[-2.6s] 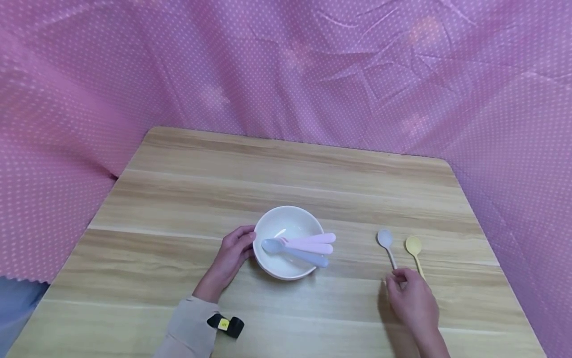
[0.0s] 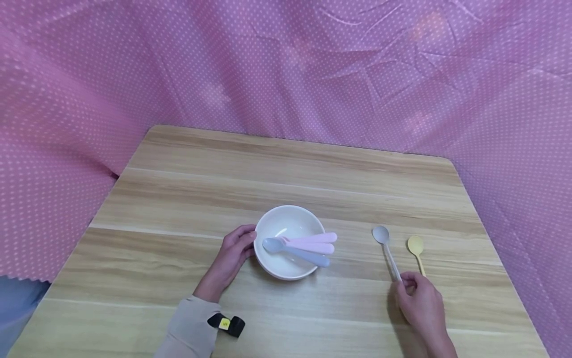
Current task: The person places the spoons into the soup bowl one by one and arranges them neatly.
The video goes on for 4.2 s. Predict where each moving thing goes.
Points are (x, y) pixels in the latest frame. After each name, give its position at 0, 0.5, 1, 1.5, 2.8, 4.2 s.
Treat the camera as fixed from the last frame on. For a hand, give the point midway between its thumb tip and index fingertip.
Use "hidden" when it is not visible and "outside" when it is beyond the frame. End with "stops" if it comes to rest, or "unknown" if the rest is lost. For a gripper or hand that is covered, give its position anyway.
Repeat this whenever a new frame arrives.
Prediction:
right hand: (395, 278) (399, 272) (402, 268) (404, 266) (401, 264) (403, 257)

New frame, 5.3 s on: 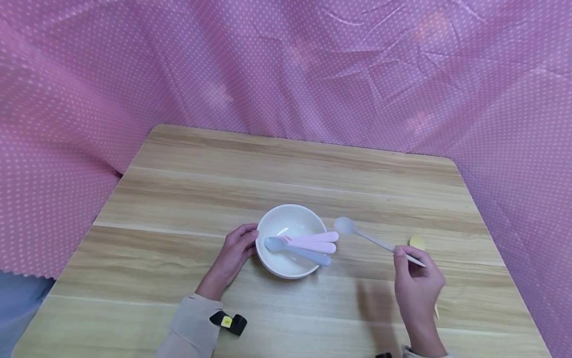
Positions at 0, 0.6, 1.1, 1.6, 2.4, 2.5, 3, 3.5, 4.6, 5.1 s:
gray long-handled spoon: (372, 241) (362, 238) (348, 240) (333, 245) (312, 247) (310, 247) (304, 249) (300, 250) stops
right hand: (393, 249) (382, 247) (366, 246) (350, 247) (327, 254) (326, 254) (318, 256) (314, 258) (321, 258) (324, 259)

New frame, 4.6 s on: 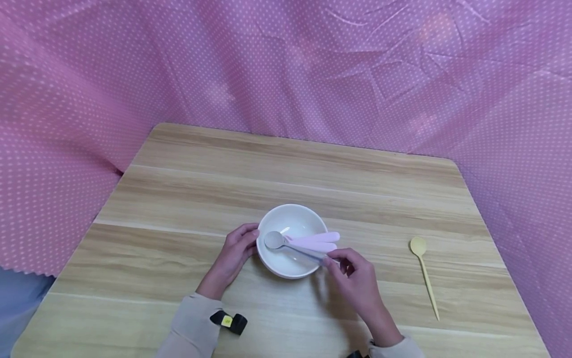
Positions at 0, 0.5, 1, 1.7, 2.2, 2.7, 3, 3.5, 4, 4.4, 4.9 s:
right hand: (322, 259) (325, 260) (330, 260) (346, 263) (356, 267) (371, 270) (379, 272) (399, 279) (417, 286) (425, 292) (425, 294)

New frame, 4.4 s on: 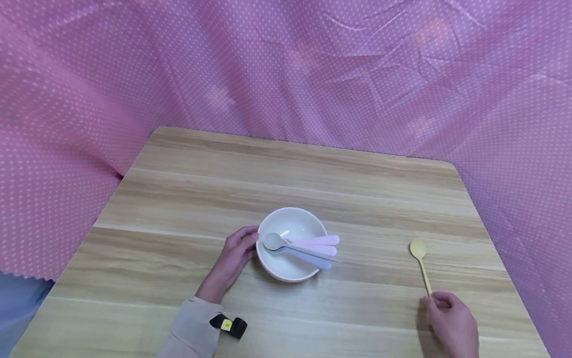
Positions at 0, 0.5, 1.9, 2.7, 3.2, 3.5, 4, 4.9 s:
right hand: (425, 294) (424, 296) (422, 296) (428, 288) (437, 282) (443, 280) (449, 278) (444, 274)

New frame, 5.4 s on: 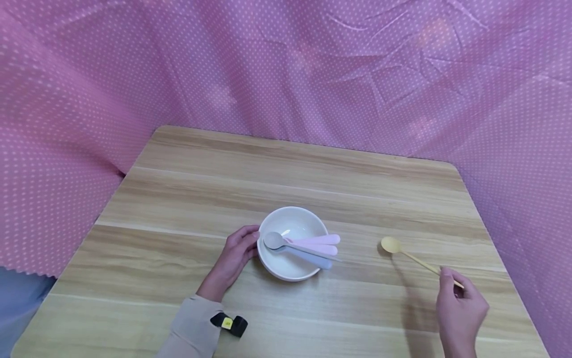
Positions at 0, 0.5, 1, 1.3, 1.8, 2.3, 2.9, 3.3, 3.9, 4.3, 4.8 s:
yellow long-handled spoon: (417, 261) (409, 255) (405, 252) (403, 251) (399, 249) (391, 245) (379, 241) (371, 238) (350, 240) (336, 244) (322, 245)
right hand: (438, 269) (430, 263) (427, 260) (426, 260) (423, 258) (415, 254) (401, 247) (392, 244) (370, 244) (356, 246) (342, 247)

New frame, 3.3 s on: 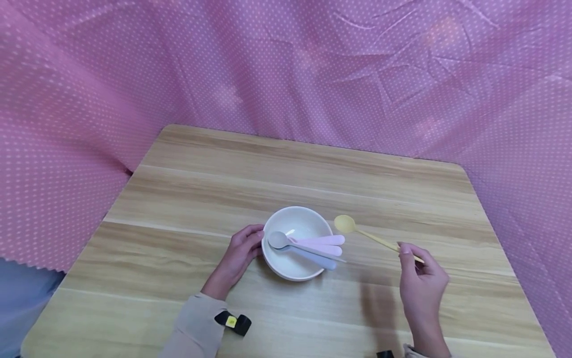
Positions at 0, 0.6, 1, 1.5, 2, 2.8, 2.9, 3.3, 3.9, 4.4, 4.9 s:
yellow long-handled spoon: (376, 239) (355, 240) (341, 244) (327, 245) (318, 245) (310, 246) (309, 246) (304, 249) stops
right hand: (398, 245) (375, 244) (361, 246) (347, 247) (338, 247) (327, 250) (325, 251) (319, 255) (317, 258) stops

